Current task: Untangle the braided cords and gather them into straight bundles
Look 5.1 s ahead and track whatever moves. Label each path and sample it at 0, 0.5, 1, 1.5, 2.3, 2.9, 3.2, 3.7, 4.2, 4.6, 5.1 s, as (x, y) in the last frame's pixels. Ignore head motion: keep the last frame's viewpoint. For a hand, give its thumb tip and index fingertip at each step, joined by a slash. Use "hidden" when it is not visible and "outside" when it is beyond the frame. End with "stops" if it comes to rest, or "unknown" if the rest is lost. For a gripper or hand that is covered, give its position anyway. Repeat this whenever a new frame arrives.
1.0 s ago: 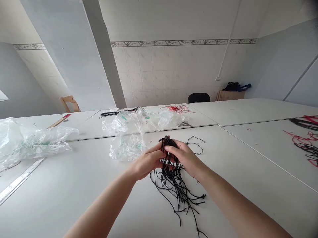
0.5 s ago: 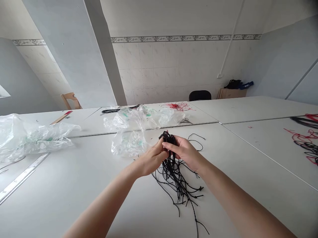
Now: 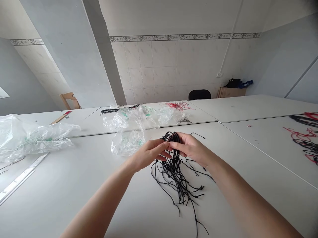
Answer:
bundle of black braided cords: (173, 167) (174, 169) (171, 171) (150, 154) (155, 152) (156, 161) (161, 170) (159, 171) (159, 171) (158, 170) (158, 168)
left hand: (171, 142)/(173, 152) (171, 138)/(181, 137) (174, 138)/(181, 142) (124, 122)/(122, 120) (115, 121)/(106, 118) (157, 131)/(161, 127) (167, 137)/(174, 133) (163, 134)/(174, 131) (164, 135)/(175, 134) (163, 134)/(174, 132) (161, 134)/(173, 136)
right hand: (168, 143)/(169, 146) (164, 155)/(170, 159) (163, 155)/(168, 165) (161, 165)/(173, 167) (170, 161)/(170, 164) (181, 135)/(178, 139) (170, 142)/(170, 147) (171, 137)/(169, 141) (169, 140)/(167, 142) (168, 140)/(165, 139) (172, 135)/(166, 138)

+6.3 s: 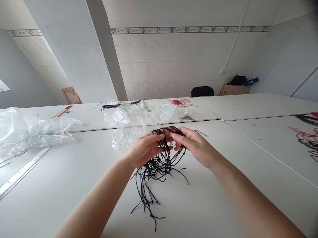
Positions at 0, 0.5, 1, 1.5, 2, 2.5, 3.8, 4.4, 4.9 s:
bundle of black braided cords: (159, 163) (160, 164) (160, 163) (160, 164) (160, 165) (159, 165) (160, 166) (162, 167) (167, 161)
left hand: (165, 134)/(175, 133) (162, 127)/(177, 132) (159, 125)/(175, 133) (159, 124)/(177, 134) (159, 124)/(177, 134) (160, 126)/(178, 133) (162, 126)/(179, 132) stops
right hand: (173, 134)/(168, 135) (165, 143)/(169, 143) (170, 136)/(164, 133) (168, 144)/(161, 136) (168, 143)/(161, 135) (166, 148)/(163, 147) (165, 145)/(161, 140) (165, 151)/(163, 149) (181, 137)/(172, 130)

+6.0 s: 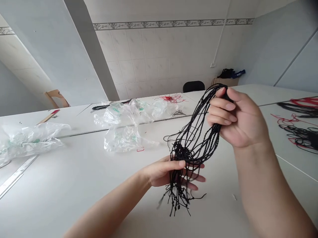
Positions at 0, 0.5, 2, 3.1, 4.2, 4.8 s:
bundle of black braided cords: (189, 149) (192, 139) (192, 131) (202, 134) (207, 138) (188, 147)
left hand: (188, 164)/(201, 165) (179, 154)/(182, 164) (160, 152)/(165, 153) (155, 147)/(163, 145) (156, 143)/(165, 139) (156, 136)/(161, 129)
right hand: (222, 90)/(226, 93) (244, 87)/(246, 88) (257, 87)/(264, 84) (272, 87)/(269, 83) (273, 83)/(266, 79) (177, 124)/(177, 128)

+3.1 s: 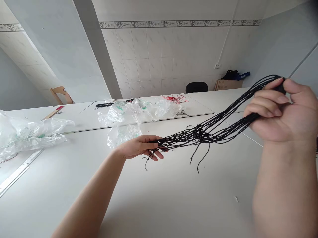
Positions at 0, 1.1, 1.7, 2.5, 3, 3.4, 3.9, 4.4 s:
bundle of black braided cords: (209, 133) (213, 137) (195, 145) (199, 147) (199, 147) (199, 146) (186, 150) (182, 152)
left hand: (160, 145)/(168, 143) (160, 141)/(169, 137) (161, 134)/(166, 127) (160, 147)/(165, 147) (187, 185)/(190, 187) (167, 139)/(167, 139) (160, 129)/(159, 126) (158, 127)/(157, 125)
right hand: (284, 87)/(281, 84) (286, 83)/(278, 79) (185, 122)/(185, 127) (195, 114)/(193, 120) (200, 111)/(199, 116) (194, 114)/(194, 123) (167, 139)/(170, 144) (169, 135)/(172, 143)

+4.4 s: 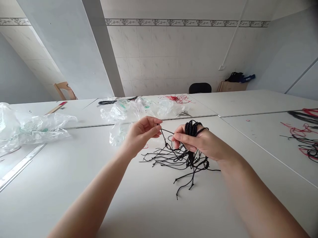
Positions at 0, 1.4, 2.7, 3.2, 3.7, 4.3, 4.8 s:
bundle of black braided cords: (186, 153) (185, 152) (195, 153) (198, 181) (170, 147) (150, 148) (150, 154)
left hand: (162, 126)/(161, 124) (169, 134)/(169, 134) (164, 124)/(164, 136) (196, 160)/(203, 175) (156, 150)/(150, 155) (143, 146)/(136, 152) (147, 149)/(147, 155)
right hand: (174, 135)/(176, 143) (171, 133)/(173, 138) (202, 107)/(191, 132) (232, 102)/(185, 135) (227, 122)/(218, 137) (177, 136)/(184, 145) (158, 147)/(158, 153)

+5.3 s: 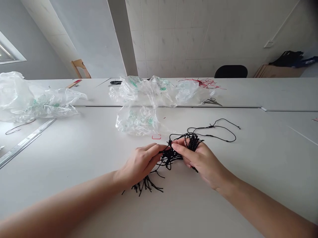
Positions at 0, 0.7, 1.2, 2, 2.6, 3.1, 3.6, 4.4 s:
bundle of black braided cords: (171, 154) (165, 153) (160, 155) (162, 157) (162, 157) (164, 159) (165, 159) (167, 160)
left hand: (160, 153)/(169, 151) (154, 160)/(168, 144) (152, 137)/(157, 136) (154, 139)/(156, 134) (154, 139)/(157, 135) (152, 136)/(157, 135) (155, 140)/(160, 141) (157, 142)/(155, 146)
right hand: (172, 143)/(172, 150) (171, 148)/(173, 154) (176, 145)/(178, 149) (195, 135)/(203, 155) (194, 140)/(204, 155) (195, 139)/(207, 156) (198, 142)/(210, 158) (193, 150)/(208, 162)

